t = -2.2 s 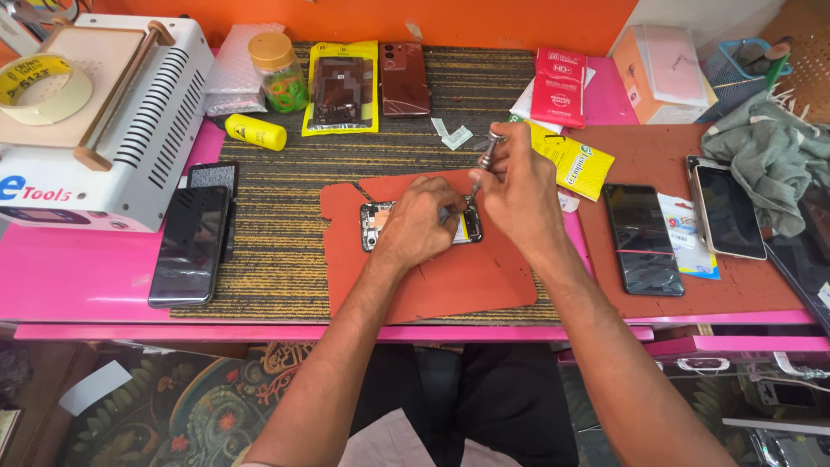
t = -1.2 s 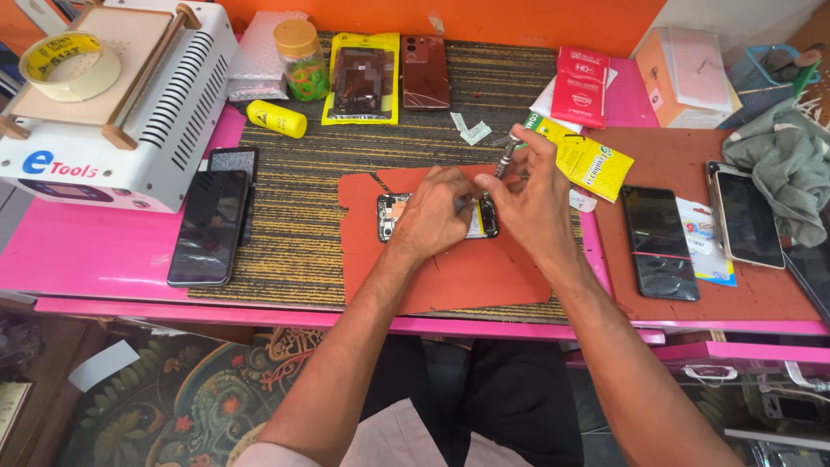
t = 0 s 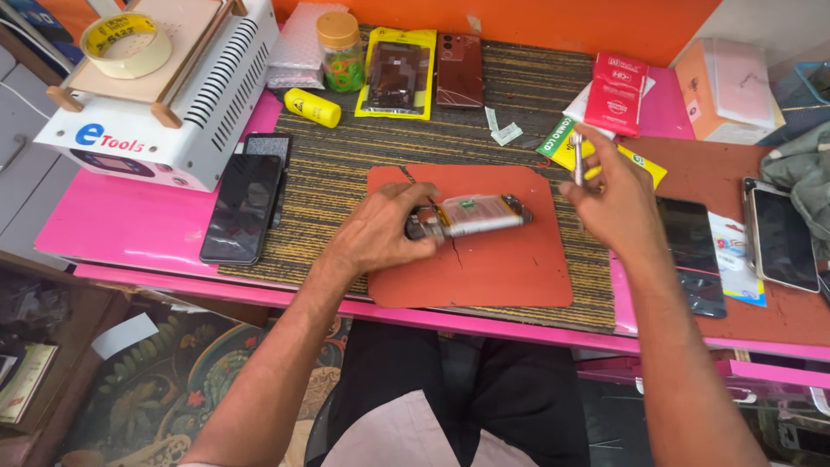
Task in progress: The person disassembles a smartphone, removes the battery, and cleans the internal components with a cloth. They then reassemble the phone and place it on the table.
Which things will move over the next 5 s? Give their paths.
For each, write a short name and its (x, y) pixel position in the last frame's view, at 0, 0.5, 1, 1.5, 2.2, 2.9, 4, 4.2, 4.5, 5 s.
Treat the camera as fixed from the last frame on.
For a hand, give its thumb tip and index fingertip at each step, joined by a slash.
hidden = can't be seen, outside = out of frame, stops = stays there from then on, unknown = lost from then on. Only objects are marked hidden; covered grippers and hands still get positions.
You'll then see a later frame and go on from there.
disassembled smartphone: (467, 215) (453, 213) (438, 192) (442, 213) (471, 228) stops
silver precision screwdriver: (577, 162) (566, 217) stops
glossy black phone screen: (241, 209) (241, 209) (241, 209) (241, 209) (241, 209) (249, 202) (303, 195) (316, 192) (312, 201) (312, 201)
small white paper label: (618, 204) (618, 204) (609, 203) (602, 203) hidden hidden (292, 197) (310, 193) (309, 201) (309, 201)
small white cleaning cloth: hidden hidden hidden hidden hidden hidden (241, 152) (241, 152) (248, 138) (261, 116)
left hand: (425, 238)/(426, 195) (425, 232)/(425, 167) (448, 162)/(430, 135) (426, 184)/(414, 173) (486, 236)/(495, 210) (210, 213)/(223, 206) (315, 235)/(284, 190) (343, 232)/(301, 189) (244, 160)/(245, 156) (253, 127)/(248, 132)
right hand: (563, 191)/(578, 133) (567, 234)/(566, 209) (601, 218)/(605, 195) (599, 212)/(602, 200) (496, 231)/(495, 221) (579, 221)/(582, 210) (576, 217)/(579, 205) (575, 216)/(578, 206) (575, 215)/(577, 205) (583, 218)/(584, 208)

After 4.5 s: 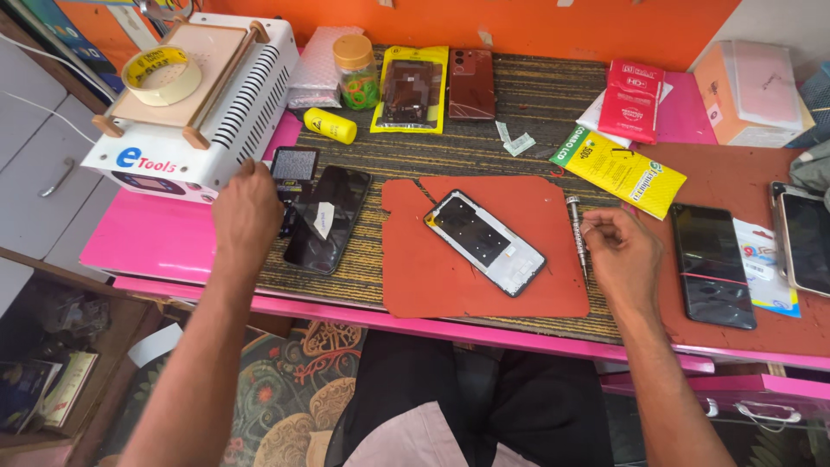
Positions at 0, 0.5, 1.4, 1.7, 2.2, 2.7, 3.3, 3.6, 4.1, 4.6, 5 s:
small white cleaning cloth: (266, 164) (277, 143) (491, 250) (489, 244) (456, 194) (494, 225) (525, 289) (545, 282) (516, 267) (429, 234) (468, 270)
left hand: (263, 184)/(264, 180) (271, 153)/(266, 158) (474, 246)/(479, 235) (474, 257)/(469, 251) (497, 289)/(489, 247) (501, 291)/(490, 246) (501, 298)/(491, 246) (489, 292)/(491, 250) (405, 198)/(402, 196) (419, 213)/(419, 209) (421, 215)/(420, 210)
right hand: (585, 227)/(587, 217) (594, 230)/(594, 219) (499, 248)/(496, 248) (493, 235)/(489, 228) (451, 192)/(448, 186) (498, 217)/(496, 215) (526, 282)/(526, 275) (549, 278)/(542, 265) (514, 269)/(513, 257) (434, 230)/(424, 225) (480, 266)/(465, 264)

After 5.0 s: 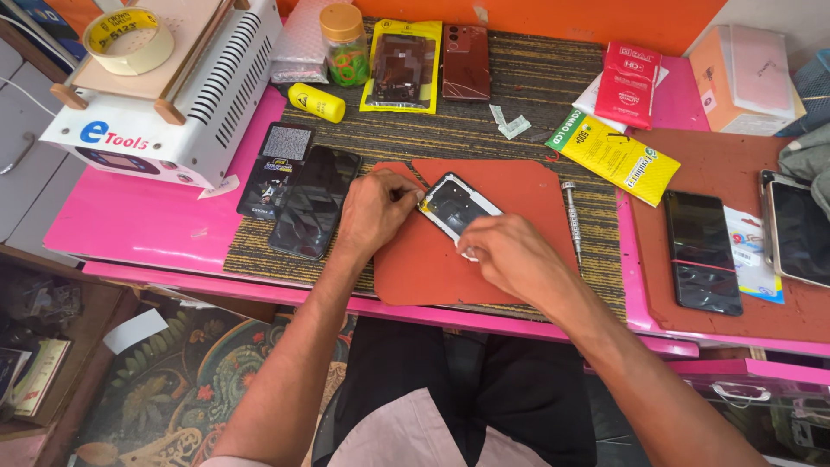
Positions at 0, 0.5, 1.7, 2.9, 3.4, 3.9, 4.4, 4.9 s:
small white cleaning cloth: (467, 253) (509, 283) (510, 166) (508, 285) (526, 187) (534, 176) (531, 180) (528, 181)
right hand: (479, 249)/(464, 247) (522, 285)/(505, 280) (480, 195)/(473, 190) (516, 292)/(506, 279) (527, 196)/(520, 178) (539, 187)/(536, 172) (524, 193)/(525, 187) (531, 195)/(528, 185)

